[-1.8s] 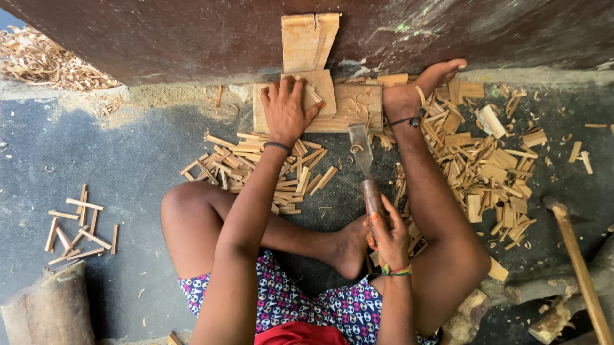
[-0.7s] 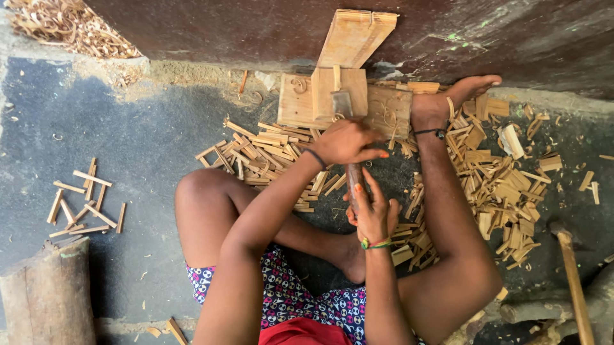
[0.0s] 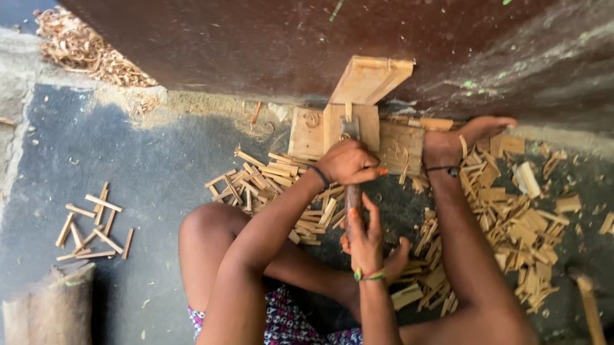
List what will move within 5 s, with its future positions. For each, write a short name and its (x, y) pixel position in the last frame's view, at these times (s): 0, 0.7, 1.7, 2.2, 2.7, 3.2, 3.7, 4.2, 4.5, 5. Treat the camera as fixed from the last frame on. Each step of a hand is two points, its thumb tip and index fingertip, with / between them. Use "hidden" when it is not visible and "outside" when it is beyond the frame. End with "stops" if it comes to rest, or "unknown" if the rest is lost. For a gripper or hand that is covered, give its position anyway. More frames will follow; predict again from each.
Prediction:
wide chisel with wooden handle: (353, 180) (349, 162) (397, 192) (384, 204) (387, 208) (371, 208) (366, 204) (363, 200) (358, 196) (353, 190)
left hand: (377, 169)/(361, 167) (384, 149)/(365, 153) (347, 163)/(339, 136) (355, 154)/(337, 122) (352, 143)/(341, 116) (404, 204)/(394, 182) (398, 198)/(381, 192) (394, 191)/(376, 188) (391, 183)/(376, 180) (385, 179)/(376, 176)
right hand: (354, 211)/(360, 195) (344, 195)/(352, 180) (390, 226)/(397, 212) (379, 237)/(387, 221) (380, 243)/(391, 225) (376, 245)/(378, 226) (373, 240)/(375, 222) (370, 237)/(372, 218) (359, 235)/(365, 217) (354, 224)/(358, 209)

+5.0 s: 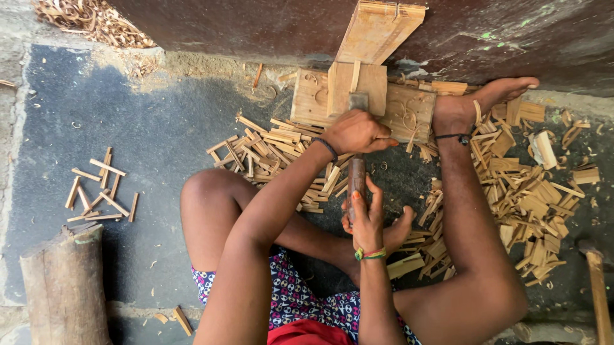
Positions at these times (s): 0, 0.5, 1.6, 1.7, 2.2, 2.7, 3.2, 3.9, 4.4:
wide chisel with wooden handle: (357, 157) (357, 146) (381, 130) (405, 138) (395, 175) (401, 181) (373, 172) (359, 166) (352, 160)
left hand: (391, 145)/(382, 142) (392, 133)/(377, 131) (367, 121)/(360, 109) (345, 108)/(338, 94) (350, 106)/(346, 89) (351, 105)/(340, 78) (405, 165)/(401, 139) (395, 154)/(380, 154) (390, 149)/(370, 145)
right hand: (358, 193)/(362, 178) (357, 180)/(362, 167) (383, 164)/(381, 152) (402, 174)/(402, 162) (390, 206)/(396, 194) (397, 216)/(403, 202) (376, 208)/(378, 192) (366, 203)/(367, 188) (352, 194)/(355, 182)

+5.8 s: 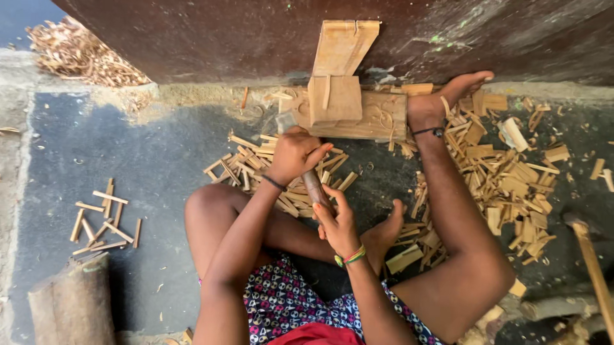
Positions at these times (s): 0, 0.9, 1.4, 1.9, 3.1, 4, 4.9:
wide chisel with wooden handle: (307, 168) (348, 167) (346, 163) (346, 155) (348, 132) (375, 153) (370, 161)
thin wooden stick: (326, 92) (326, 92) (326, 92) (326, 92) (326, 92) (335, 88) (340, 86)
left hand: (330, 148)/(313, 154) (380, 154)/(366, 154) (377, 149)/(363, 149) (379, 141)/(361, 141) (379, 113)/(370, 111) (329, 109)/(325, 98) (370, 135)/(357, 113)
right hand: (317, 206)/(321, 189) (356, 201)/(357, 187) (355, 197)/(356, 184) (351, 187)/(353, 177) (363, 153)/(356, 149) (374, 181)/(380, 175) (376, 193)/(378, 183)

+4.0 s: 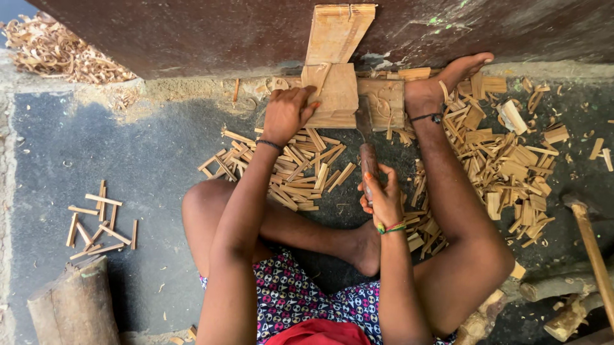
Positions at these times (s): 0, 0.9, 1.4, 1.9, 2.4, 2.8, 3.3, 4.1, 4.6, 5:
wide chisel with wooden handle: (366, 146) (362, 154) (350, 157) (343, 152) (337, 143) (334, 143) (334, 120) (348, 149) (343, 145) (341, 124)
left hand: (318, 103)/(313, 91) (360, 129)/(347, 107) (385, 147)/(368, 146) (379, 142)/(362, 141) (374, 137)/(345, 132) (370, 137)/(344, 133) (371, 111)/(360, 106) (385, 134)/(374, 129) (377, 127)/(368, 127) (377, 106)/(356, 114)
right hand: (367, 175)/(373, 168) (369, 188)/(371, 177) (361, 186)/(358, 180) (352, 186)/(355, 178) (340, 176)/(344, 170) (337, 174)/(340, 169) (334, 151)/(339, 145) (355, 180)/(354, 172) (350, 179)/(352, 172) (341, 158)/(346, 151)

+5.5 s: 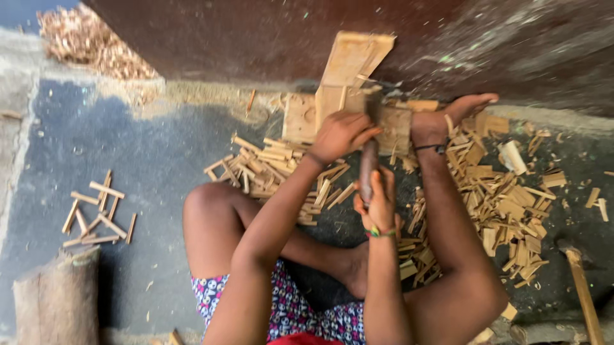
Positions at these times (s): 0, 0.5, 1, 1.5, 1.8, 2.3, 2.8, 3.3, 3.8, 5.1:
wide chisel with wooden handle: (370, 142) (381, 173) (401, 172) (366, 174) (358, 172) (353, 167) (348, 152) (351, 144) (401, 151) (394, 203)
thin wooden stick: (342, 99) (345, 104) (344, 104) (343, 99) (343, 99) (343, 99) (343, 99) (343, 99) (343, 99) (58, 195)
left hand: (374, 134)/(364, 129) (343, 129)/(342, 108) (343, 125)/(335, 112) (383, 152)/(375, 130) (391, 165)/(384, 153) (383, 148)/(376, 146) (380, 137)/(368, 136) (386, 125)/(375, 125) (362, 140)/(356, 128) (55, 282)/(61, 254)
right hand: (378, 173)/(372, 165) (381, 203)/(386, 196) (397, 205)/(405, 198) (369, 205)/(371, 197) (362, 205)/(364, 197) (356, 199)/(361, 191) (350, 185)/(353, 178) (349, 172)/(354, 169) (402, 185)/(399, 178) (393, 235)/(400, 227)

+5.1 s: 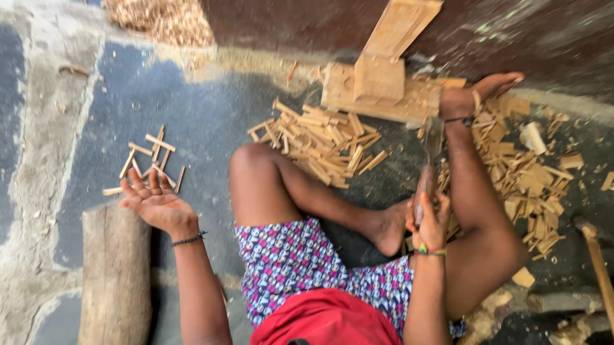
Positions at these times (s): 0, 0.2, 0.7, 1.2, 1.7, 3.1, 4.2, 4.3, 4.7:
wide chisel with wooden handle: (428, 167) (417, 158) (403, 155) (407, 161) (418, 164) (416, 161) (413, 157) (412, 155) (389, 146)
thin wooden stick: (122, 126) (77, 136) (89, 127) (89, 127) (89, 127) (89, 127) hidden hidden hidden
left hand: (119, 199)/(123, 178) (139, 190)/(145, 179) (302, 114)/(303, 108) (313, 120)/(315, 117) (311, 125)/(316, 120) (373, 68)/(386, 59) (381, 88)/(366, 54) (387, 92)/(370, 57) (422, 138)/(406, 137)
right hand: (425, 195)/(431, 190) (412, 189)/(420, 183) (399, 185)/(408, 178) (403, 191)/(409, 184) (411, 192)/(417, 188) (410, 188)/(414, 184) (406, 189)/(415, 180) (406, 186)/(414, 177) (397, 174)/(395, 170)

